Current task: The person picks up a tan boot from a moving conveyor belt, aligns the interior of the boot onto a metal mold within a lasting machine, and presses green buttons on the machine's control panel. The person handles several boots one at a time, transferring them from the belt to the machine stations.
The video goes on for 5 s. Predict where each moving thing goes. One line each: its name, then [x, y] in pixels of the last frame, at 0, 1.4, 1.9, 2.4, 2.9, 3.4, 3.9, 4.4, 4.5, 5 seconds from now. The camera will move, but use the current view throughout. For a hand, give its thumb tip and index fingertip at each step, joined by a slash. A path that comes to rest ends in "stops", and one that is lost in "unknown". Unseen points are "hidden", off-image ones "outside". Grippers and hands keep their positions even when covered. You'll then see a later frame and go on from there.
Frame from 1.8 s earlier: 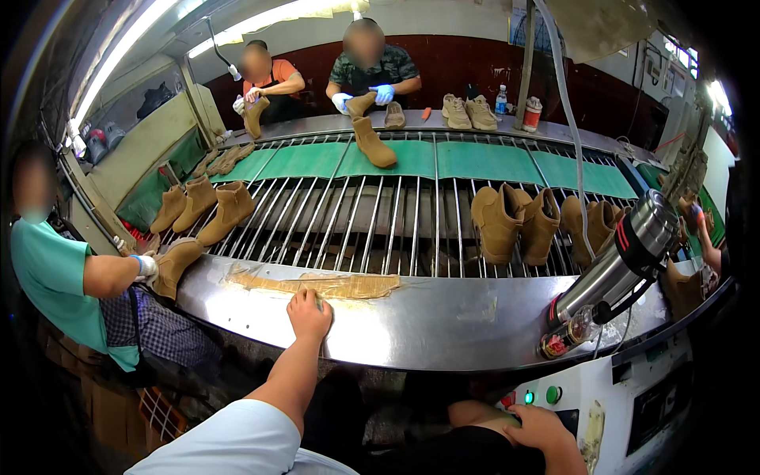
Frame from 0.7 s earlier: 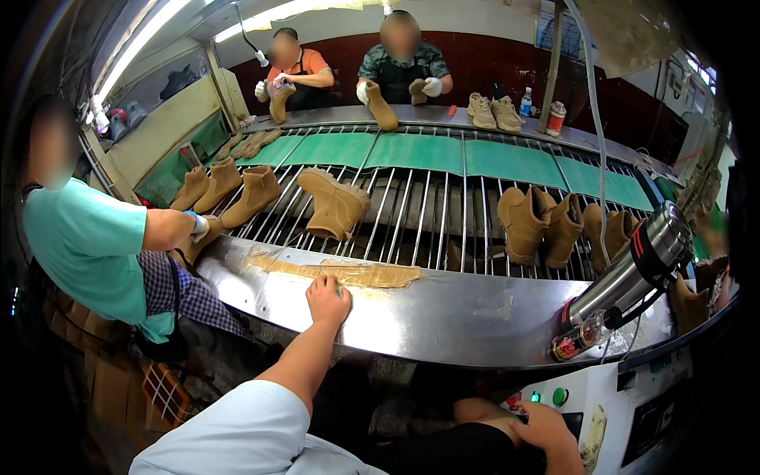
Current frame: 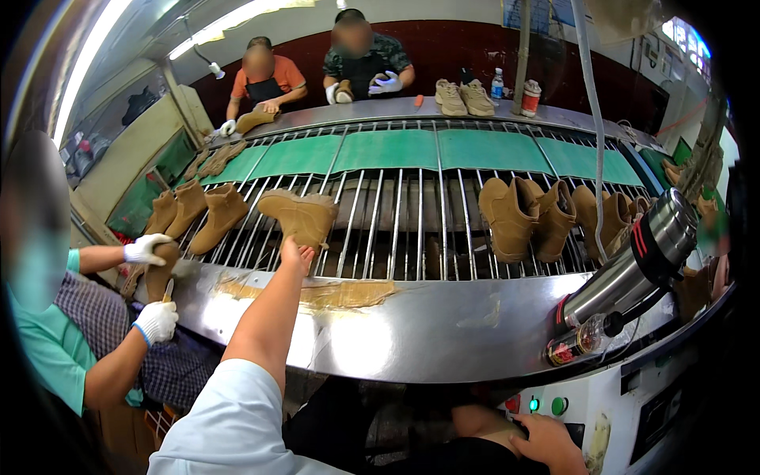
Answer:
tan suede boot: [299, 217] outside hidden [671, 412] hidden hidden hidden hidden hidden hidden
left hand: [290, 234]/[299, 240] outside [442, 377]/[439, 379] [399, 362]/[398, 366] [400, 360]/[400, 364] [436, 361]/[439, 360] [527, 400]/[527, 402] [387, 323]/[406, 325] [390, 322]/[409, 325] [448, 415]/[465, 416]
right hand: [510, 439]/[517, 419] outside/[478, 459] unknown

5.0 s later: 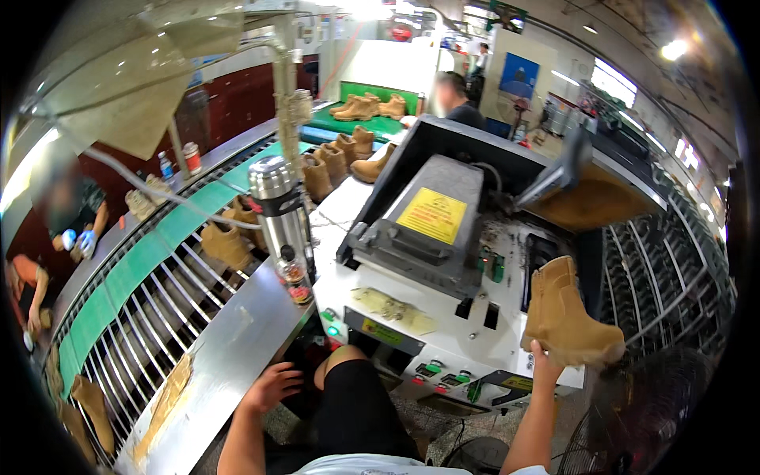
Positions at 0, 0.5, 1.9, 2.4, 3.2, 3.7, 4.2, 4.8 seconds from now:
tan suede boot: [568, 317] [244, 343] [199, 277] stops
left hand: [275, 373]/[290, 366] [217, 389]/[234, 360] [193, 421]/[196, 420] [191, 411]/[196, 416] [224, 439]/[226, 439] [146, 462]/[151, 466] [68, 383]/[61, 379] [67, 392]/[66, 399]
right hand: [529, 349]/[556, 334] [311, 380]/[309, 363] [282, 391]/[283, 386] [318, 409]/[318, 405] [310, 382]/[309, 380] [369, 397]/[370, 400] outside [379, 467]/[379, 464]

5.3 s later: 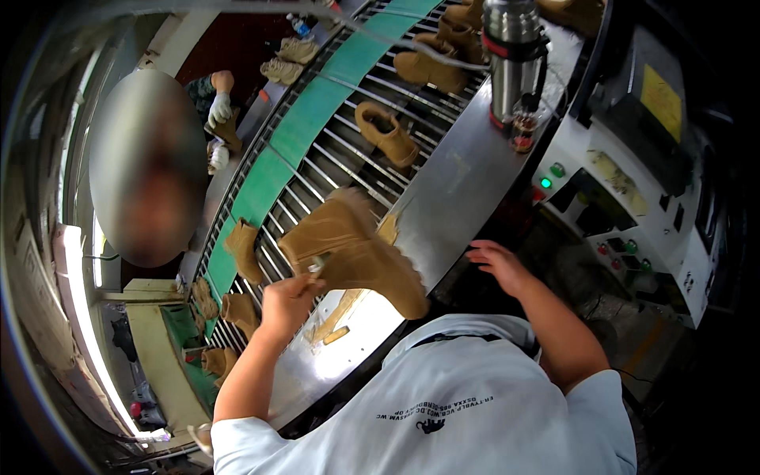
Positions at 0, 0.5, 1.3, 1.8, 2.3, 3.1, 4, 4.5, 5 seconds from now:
tan suede boot: hidden [638, 96] [638, 96] [638, 96] [638, 96] [638, 96] [646, 94] [646, 108] [633, 146]
tan suede boot: [353, 252] [526, 293] [569, 240] [711, 220] [708, 197] [701, 201] hidden hidden hidden
left hand: [320, 285]/[312, 283] [506, 316]/[516, 281] [615, 289]/[616, 278] [465, 230]/[459, 224] [448, 254]/[443, 250] [608, 293]/[604, 292] [432, 241]/[433, 242] [352, 369]/[355, 368] [557, 206]/[565, 202]
right hand: [483, 249]/[472, 245] [585, 240]/[564, 265] [605, 259]/[582, 244] unknown

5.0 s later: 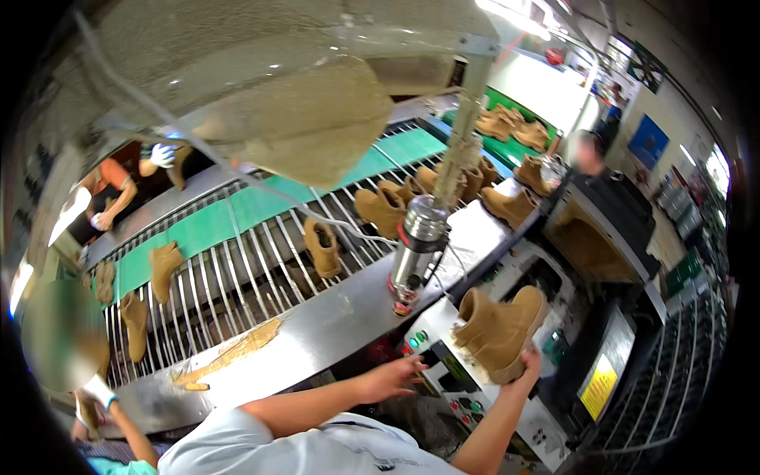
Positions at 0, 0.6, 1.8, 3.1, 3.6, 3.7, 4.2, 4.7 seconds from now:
tan suede boot: [499, 332] [281, 328] hidden [300, 256] stops
tan suede boot: [164, 270] [164, 270] [164, 270] [229, 334] [365, 370] [376, 376] [396, 375] [412, 364]
left hand: [401, 359]/[415, 358] [269, 337]/[277, 331] [185, 312]/[181, 316] [214, 373]/[220, 365] [312, 369]/[328, 360] [326, 360]/[342, 357] [377, 313]/[386, 319] [352, 318]/[357, 323]
right hand: [526, 355]/[529, 337] [358, 394]/[354, 390] [347, 348]/[348, 346] [331, 339]/[330, 338] [430, 358]/[402, 347] [438, 365]/[408, 357] [435, 380]/[407, 368] [450, 392]/[435, 362]

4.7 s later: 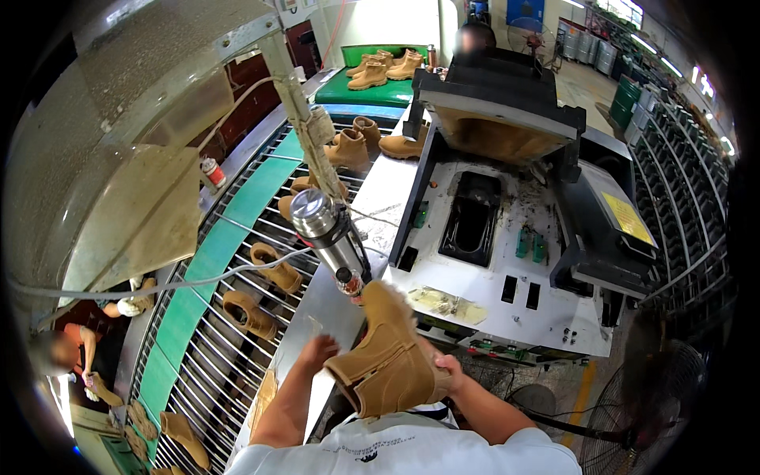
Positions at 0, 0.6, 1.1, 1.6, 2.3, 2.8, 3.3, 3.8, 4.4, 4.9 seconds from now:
tan suede boot: hidden hidden [588, 246] [588, 246] [588, 246] [587, 241] [594, 294] [434, 311] [238, 383] [245, 342]
tan suede boot: [386, 354] [488, 207] [481, 209] [483, 209] [475, 231] hidden hidden hidden hidden hidden
left hand: [327, 336]/[334, 336] [308, 372]/[315, 388] [309, 371]/[314, 387] [306, 373]/[316, 383] [341, 361]/[349, 362] [323, 380]/[327, 380] [366, 362]/[370, 360] [406, 367]/[411, 340] [240, 390]/[241, 389] [261, 353]/[251, 356]
right hand: [440, 359]/[412, 337] [494, 206]/[520, 179] [475, 207]/[500, 191] [471, 236]/[491, 219] [562, 306]/[573, 297] [585, 258]/[612, 238] [594, 340]/[616, 319] [445, 375]/[463, 339] [437, 393]/[439, 389] [438, 439]/[444, 432]

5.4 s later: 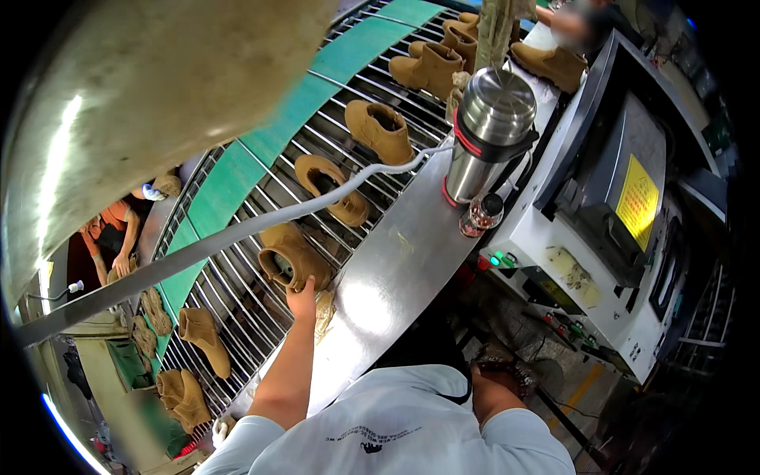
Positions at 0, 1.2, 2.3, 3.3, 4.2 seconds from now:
left hand: [310, 278]/[300, 275] [369, 339]/[376, 336] [379, 410]/[383, 410] [336, 373]/[336, 372] [310, 368]/[315, 368]
right hand: [461, 377]/[469, 371] [474, 293]/[471, 290] [475, 280]/[473, 279] [443, 303]/[442, 303] [596, 269]/[596, 269]

